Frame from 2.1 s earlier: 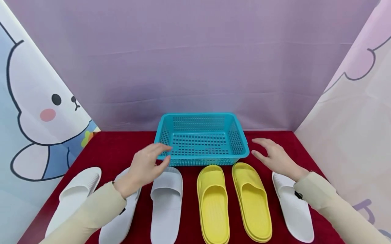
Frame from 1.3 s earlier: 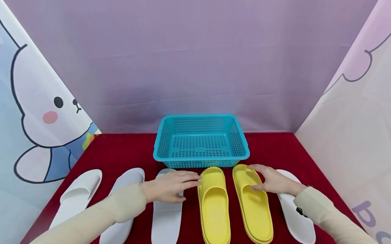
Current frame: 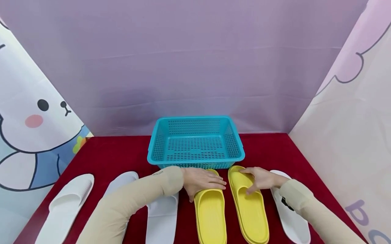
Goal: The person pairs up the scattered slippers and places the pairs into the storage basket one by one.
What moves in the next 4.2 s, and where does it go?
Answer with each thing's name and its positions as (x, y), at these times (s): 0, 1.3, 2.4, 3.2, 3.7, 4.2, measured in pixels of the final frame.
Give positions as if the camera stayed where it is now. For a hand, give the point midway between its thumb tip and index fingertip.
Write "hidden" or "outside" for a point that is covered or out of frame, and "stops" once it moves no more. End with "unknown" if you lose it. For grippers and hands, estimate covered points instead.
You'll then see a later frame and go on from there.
yellow slipper: hidden (211, 205) (212, 206) (206, 188) (193, 170) (182, 155)
yellow slipper: (249, 203) (252, 202) (265, 200) (261, 179) (256, 168) (255, 155)
right hand: (241, 182) (246, 182) (263, 176) (267, 158) (267, 150) (271, 141)

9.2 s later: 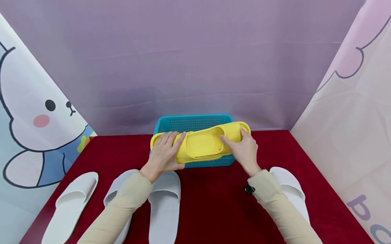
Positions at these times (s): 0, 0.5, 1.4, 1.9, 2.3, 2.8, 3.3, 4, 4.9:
yellow slipper: (184, 149) (185, 149) (187, 151) (188, 152) (188, 151) (188, 152) (185, 154) (185, 158) (188, 162)
yellow slipper: (214, 140) (212, 140) (215, 141) (217, 141) (216, 141) (214, 142) (209, 146) (207, 153) (206, 157)
left hand: (184, 149) (185, 149) (178, 150) (179, 150) (178, 150) (179, 151) (175, 153) (171, 157) (173, 159)
right hand: (229, 131) (227, 132) (231, 132) (232, 132) (231, 133) (228, 134) (224, 141) (223, 153) (221, 157)

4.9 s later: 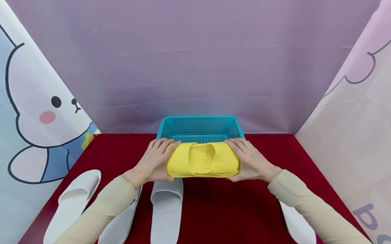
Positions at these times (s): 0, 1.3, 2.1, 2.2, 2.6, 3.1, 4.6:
yellow slipper: (191, 163) (193, 165) (203, 162) (206, 161) (210, 157) (210, 156) (199, 131)
yellow slipper: (210, 159) (209, 160) (216, 158) (218, 157) (221, 154) (222, 153) (210, 127)
left hand: (177, 160) (178, 161) (163, 157) (159, 153) (156, 144) stops
right hand: (225, 160) (222, 161) (234, 162) (236, 162) (240, 159) (240, 158) (221, 130)

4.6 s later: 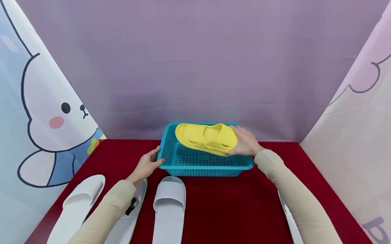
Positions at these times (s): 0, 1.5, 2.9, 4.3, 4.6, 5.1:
yellow slipper: (203, 140) (201, 150) stops
yellow slipper: (213, 137) (211, 146) stops
right hand: (224, 140) (222, 141) (231, 135) (266, 165) (262, 178) (228, 188)

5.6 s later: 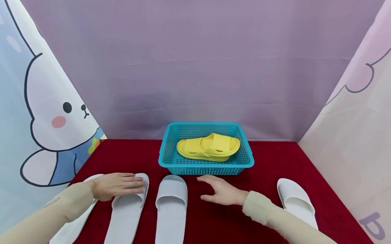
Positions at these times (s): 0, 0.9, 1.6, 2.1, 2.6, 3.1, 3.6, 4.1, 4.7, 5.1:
pale gray slipper: (127, 209) (128, 206) (129, 205) (133, 207) (137, 203) (143, 200) (154, 185) (165, 173) (174, 164) (179, 160)
pale gray slipper: (171, 211) (171, 211) (173, 212) (180, 215) (187, 215) (191, 213) (197, 205) (204, 188) (210, 171) (212, 165)
left hand: (130, 193) (133, 198) (130, 197) (131, 200) (131, 195) (131, 191) (137, 175) (145, 165) (157, 161) (163, 161)
right hand: (198, 188) (172, 190) (174, 191) (180, 194) (189, 194) (194, 191) (204, 178) (217, 161) (228, 152) (232, 147)

